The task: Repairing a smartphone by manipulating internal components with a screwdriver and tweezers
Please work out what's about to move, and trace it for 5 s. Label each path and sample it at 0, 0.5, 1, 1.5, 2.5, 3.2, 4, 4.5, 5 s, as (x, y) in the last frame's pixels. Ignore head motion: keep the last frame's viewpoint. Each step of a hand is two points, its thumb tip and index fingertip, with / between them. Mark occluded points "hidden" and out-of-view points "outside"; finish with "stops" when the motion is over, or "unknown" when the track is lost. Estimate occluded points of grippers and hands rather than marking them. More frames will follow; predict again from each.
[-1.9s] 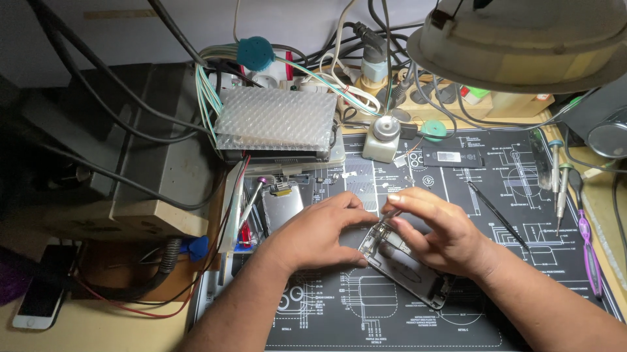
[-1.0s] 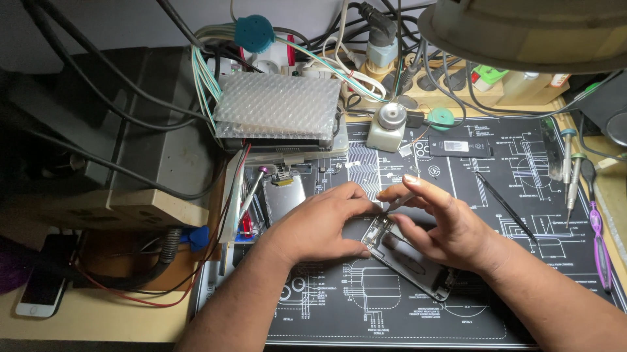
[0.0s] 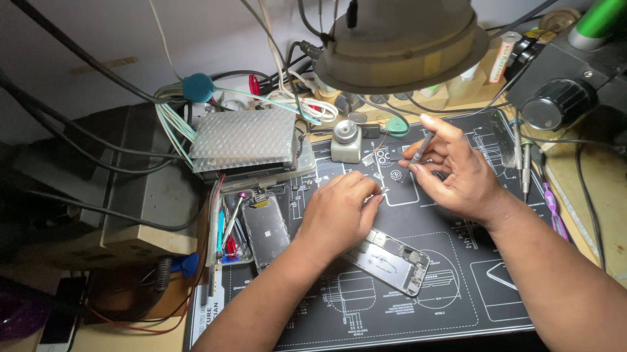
silver precision screwdriver with black cap: (421, 150) (415, 152) (416, 154) (412, 159) (357, 203) (347, 216) (346, 213) stops
left hand: (378, 198)/(376, 196) (397, 189)/(389, 184) (351, 190)/(346, 193) (341, 196)/(341, 195) (335, 239)/(337, 224) (337, 250)/(346, 221) (339, 249)/(348, 222) (338, 251)/(346, 221) (338, 251)/(342, 223)
right hand: (416, 170)/(425, 117) (412, 173)/(417, 120) (411, 172)/(419, 119) (408, 176)/(413, 124) (363, 221)/(359, 185) (356, 228)/(351, 202) (361, 218)/(350, 195) (361, 225)/(350, 197) (360, 228)/(349, 194)

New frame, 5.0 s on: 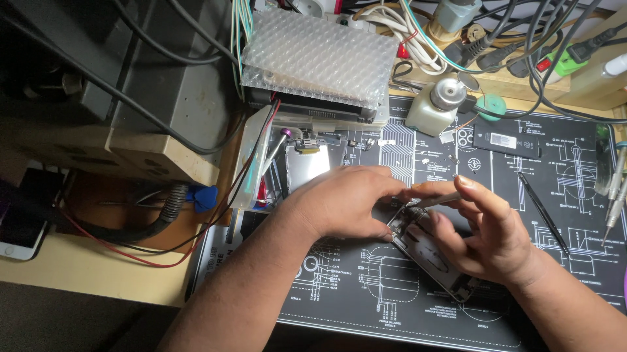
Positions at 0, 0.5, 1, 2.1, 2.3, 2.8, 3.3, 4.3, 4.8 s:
silver precision screwdriver with black cap: (437, 199) (479, 192) (523, 143) (500, 149) (505, 149) (507, 146) (513, 157) (505, 158) (503, 159)
left hand: (390, 236)/(399, 204) (399, 236)/(406, 201) (402, 168)/(400, 169) (414, 175)/(414, 172) (410, 168)/(412, 163) (412, 166)/(411, 165) (420, 201)/(420, 198) (409, 210)/(415, 210) (410, 212)/(412, 209)
right hand: (439, 222)/(463, 182) (459, 208)/(518, 182) (479, 163)/(481, 152) (464, 171)/(465, 158) (469, 168)/(471, 157) (472, 168)/(471, 157) (501, 188)/(486, 167) (501, 186)/(482, 174) (501, 187)/(480, 176)

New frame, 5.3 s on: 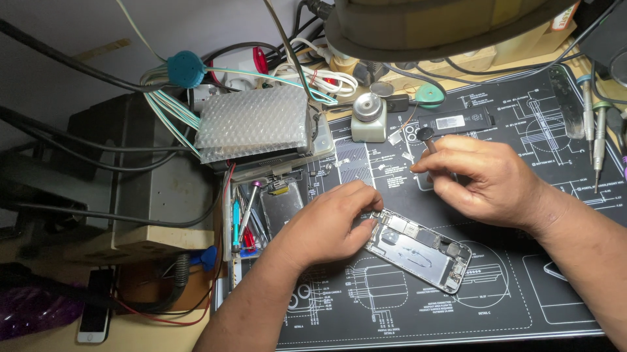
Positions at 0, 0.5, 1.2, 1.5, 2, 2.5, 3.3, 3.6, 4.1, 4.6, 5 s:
silver precision screwdriver with black cap: (430, 147) (432, 147) (428, 149) (428, 148) (428, 152) (424, 151) (427, 151) (429, 151) (428, 159) (396, 165) (410, 167)
left hand: (372, 221)/(376, 213) (370, 219)/(376, 215) (365, 220)/(373, 211) (366, 220)/(373, 214) (367, 221)/(370, 213) (367, 220)/(370, 220) (368, 220)/(372, 217) (380, 226)/(394, 205) (390, 222)/(376, 218) (339, 179)/(333, 182) (356, 185)/(346, 187)

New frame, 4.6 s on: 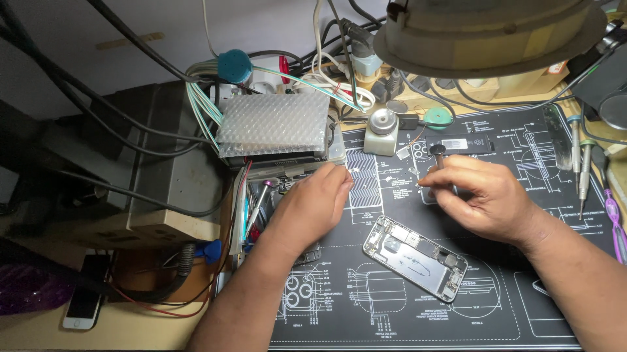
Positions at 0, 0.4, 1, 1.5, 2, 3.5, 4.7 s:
silver precision screwdriver with black cap: (440, 161) (454, 164) (496, 164) (473, 172) stops
black tweezers: hidden hidden (514, 203) (495, 193) (497, 189) (427, 187) (423, 181)
left hand: (349, 186)/(342, 189) (362, 194)/(353, 195) (371, 254)/(373, 218) (370, 259)/(380, 215) (374, 262)/(385, 211) (375, 263)/(384, 217) (379, 249)/(392, 246)
right hand: (439, 188)/(423, 185) (441, 186)/(425, 184) (518, 174)/(529, 182) (508, 213)/(526, 215) (501, 206)/(517, 203) (412, 206)/(409, 201) (413, 197)/(411, 193)

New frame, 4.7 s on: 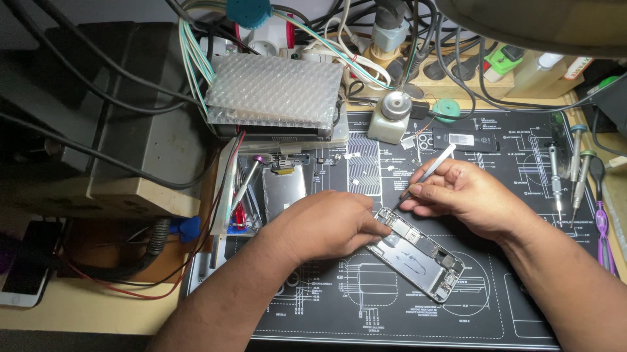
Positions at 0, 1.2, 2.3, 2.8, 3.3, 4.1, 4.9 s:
black tweezers: (426, 175) (427, 175) (435, 174) (452, 167) (444, 170) (447, 168) (440, 191)
small metal bracket: hidden hidden (354, 182) (354, 198) (351, 197) (353, 182) (351, 182)
left hand: (377, 242)/(389, 239) (374, 227)/(357, 222) (343, 183)/(333, 188) (356, 212)/(338, 199) (355, 205)/(345, 196) (348, 184)/(339, 183) (386, 247)/(399, 237)
right hand: (414, 191)/(412, 186) (415, 191)/(413, 186) (423, 191)/(420, 184) (439, 181)/(437, 173) (432, 186)/(431, 179) (434, 182)/(433, 175) (429, 206)/(425, 202)

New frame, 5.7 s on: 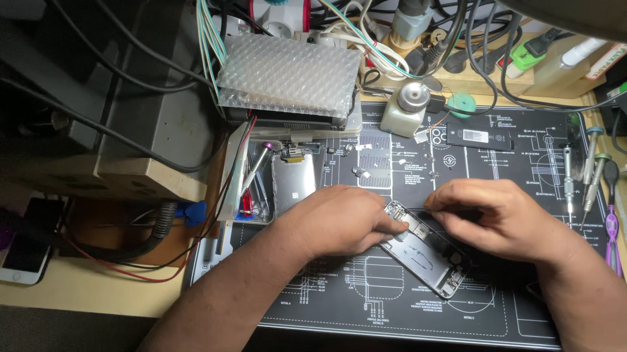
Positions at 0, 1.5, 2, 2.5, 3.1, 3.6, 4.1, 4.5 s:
black tweezers: (441, 209) (432, 241) (435, 241) (459, 264) (487, 271) (504, 266) (484, 272) (459, 249)
left hand: (391, 240)/(407, 231) (390, 237)/(398, 239) (395, 238)/(404, 237) (384, 241)/(406, 231) (382, 242)/(406, 230) (380, 241)/(404, 231) (361, 240)/(384, 199) (367, 239)/(391, 199)
right hand: (443, 218)/(430, 211) (426, 267)/(405, 243) (439, 261)/(416, 237) (447, 261)/(429, 239) (466, 271)/(458, 249) (483, 262)/(471, 245) (457, 273)/(454, 255) (440, 255)/(440, 250)

